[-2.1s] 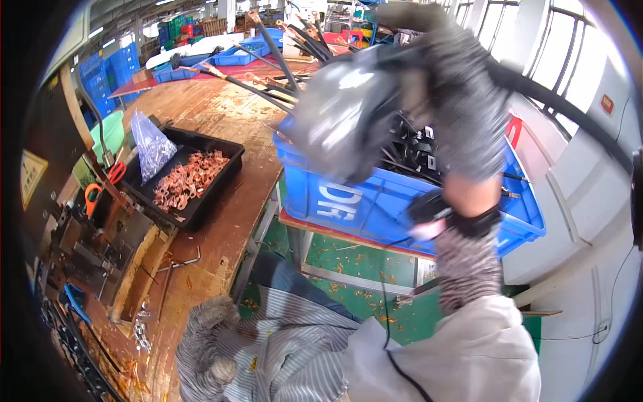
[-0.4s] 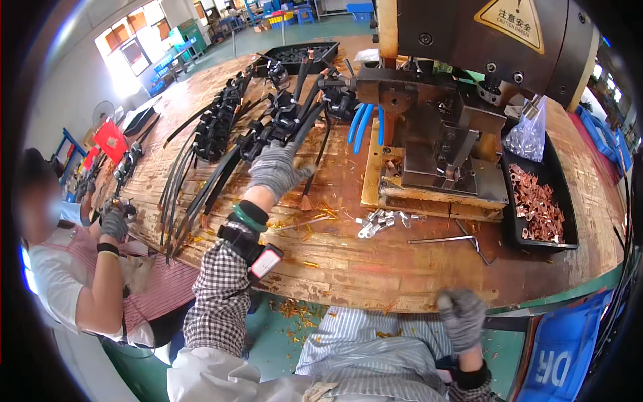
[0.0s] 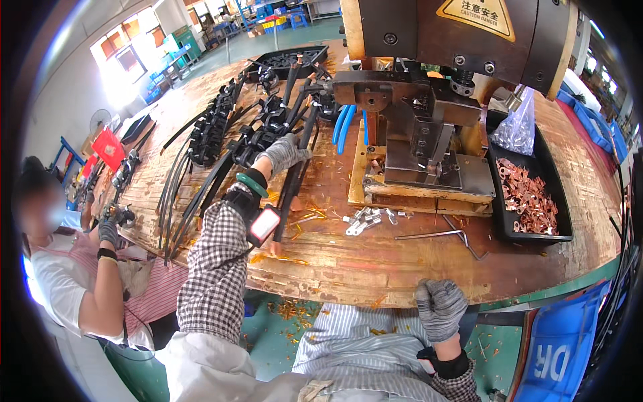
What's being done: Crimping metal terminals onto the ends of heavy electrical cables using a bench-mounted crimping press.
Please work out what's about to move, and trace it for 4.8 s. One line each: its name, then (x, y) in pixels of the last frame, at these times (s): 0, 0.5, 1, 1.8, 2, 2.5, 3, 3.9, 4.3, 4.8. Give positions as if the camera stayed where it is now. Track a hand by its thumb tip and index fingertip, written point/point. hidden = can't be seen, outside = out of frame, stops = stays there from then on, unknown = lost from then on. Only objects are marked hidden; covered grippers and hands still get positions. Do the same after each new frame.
black two-lead cable assembly with housing: (318, 107) (331, 152) (320, 162) (294, 219) (306, 212) (289, 253) (308, 255) (312, 256) (304, 244) (310, 245)
left hand: (310, 155)/(300, 144) (288, 212)/(282, 201) (247, 243)/(243, 203) (282, 236)/(288, 201) (310, 225)/(307, 203) (283, 253)/(288, 250) (340, 312)/(366, 293) (384, 321)/(390, 300) (376, 302)/(384, 283) (391, 299)/(403, 282)
right hand: (420, 289)/(424, 288) (421, 290)/(426, 287) (420, 293)/(424, 287) (423, 291)/(428, 287) (419, 292)/(425, 287) (407, 312)/(409, 300) (370, 312)/(378, 303) (391, 311)/(396, 318) (406, 241)/(412, 238) (396, 229)/(397, 223)

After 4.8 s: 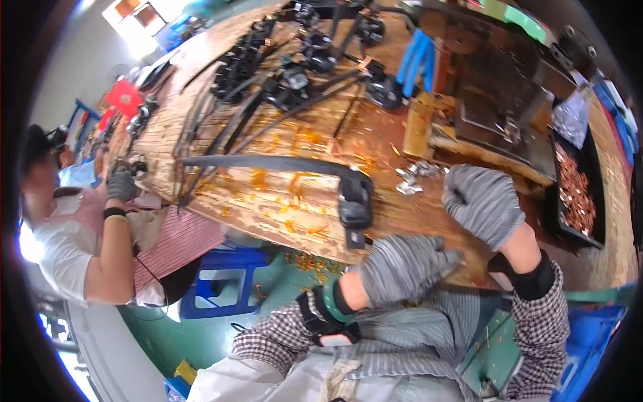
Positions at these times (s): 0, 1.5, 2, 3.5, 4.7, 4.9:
black two-lead cable assembly with housing: (354, 199) (355, 208) (356, 206) (396, 63) (395, 56) (403, 58)
silver terminal lug: hidden (461, 253) (452, 253) (503, 153) (489, 125) (493, 128)
left hand: (435, 271)/(451, 253) (446, 258)/(454, 239) (436, 262)/(454, 231) (410, 100)/(393, 64) (362, 68)/(372, 55) (371, 70)/(379, 55)
right hand: (451, 192)/(453, 185) (478, 262)/(473, 253) (461, 257)/(463, 245) (523, 159)/(517, 150) (505, 117)/(503, 115) (506, 117)/(505, 116)

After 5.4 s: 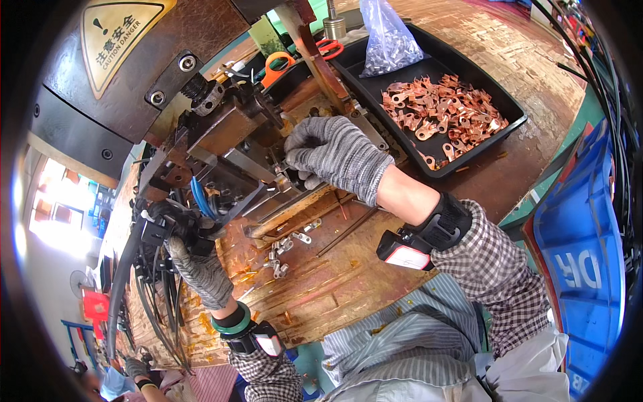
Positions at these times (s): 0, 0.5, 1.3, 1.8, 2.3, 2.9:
left hand: (174, 243)/(180, 215) (173, 245)/(179, 216) (355, 302)/(353, 235) (240, 333)/(232, 316) (300, 324)/(300, 301) (354, 319)/(360, 300)
right hand: (289, 158)/(289, 155) (386, 202)/(387, 194) (344, 312)/(342, 301) (379, 331)/(380, 318) (358, 316)/(361, 311) (382, 301)/(382, 315)

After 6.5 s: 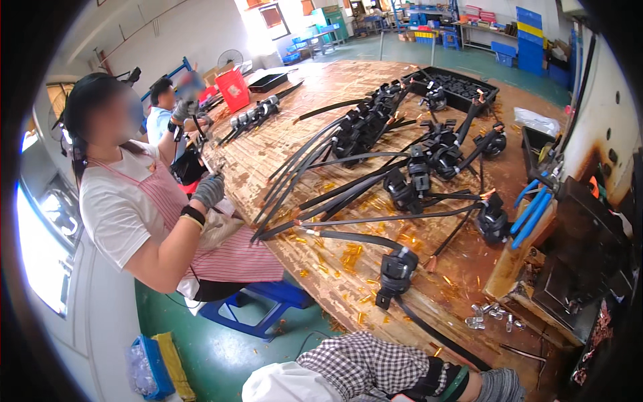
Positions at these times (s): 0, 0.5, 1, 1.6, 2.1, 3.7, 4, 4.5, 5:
black two-lead cable assembly with housing: (397, 271) (398, 262) (406, 261) (456, 333) (459, 339) (382, 296) (409, 315) (443, 227) (416, 214)
copper terminal lug: hidden hidden hidden (531, 392) (525, 387) outside (522, 401) (545, 358) (555, 344)
left hand: outside outside/(511, 401) outside (517, 392)/(522, 380) (512, 391)/(519, 379) (367, 289)/(367, 270) (319, 255)/(343, 222) (371, 180)/(387, 154) (363, 177)/(369, 160)

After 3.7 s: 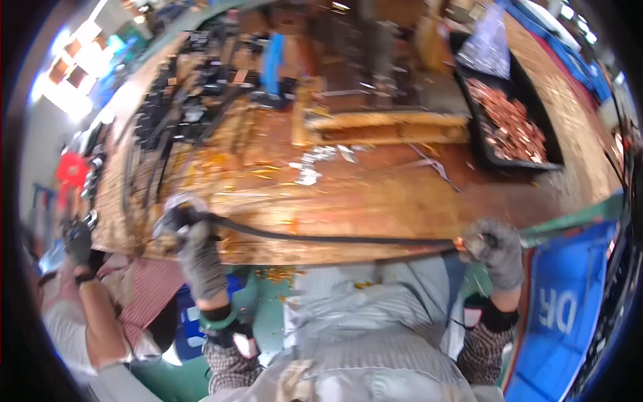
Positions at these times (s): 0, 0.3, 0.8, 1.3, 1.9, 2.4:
black two-lead cable assembly with housing: (186, 216) (149, 206) (145, 133) (139, 142) (128, 150) (124, 156)
copper terminal lug: (460, 243) (446, 214) (413, 156) (400, 132) (386, 108) (379, 92)
left hand: (205, 224)/(200, 211) (137, 224)/(141, 190) (139, 147)/(143, 121) (147, 150)/(145, 135) (139, 163)/(139, 151) (134, 168)/(132, 157)
right hand: (467, 237)/(467, 229) (458, 216)/(453, 205) (427, 161)/(422, 149) (420, 129)/(408, 117) (405, 110)/(398, 102) (405, 84)/(396, 79)

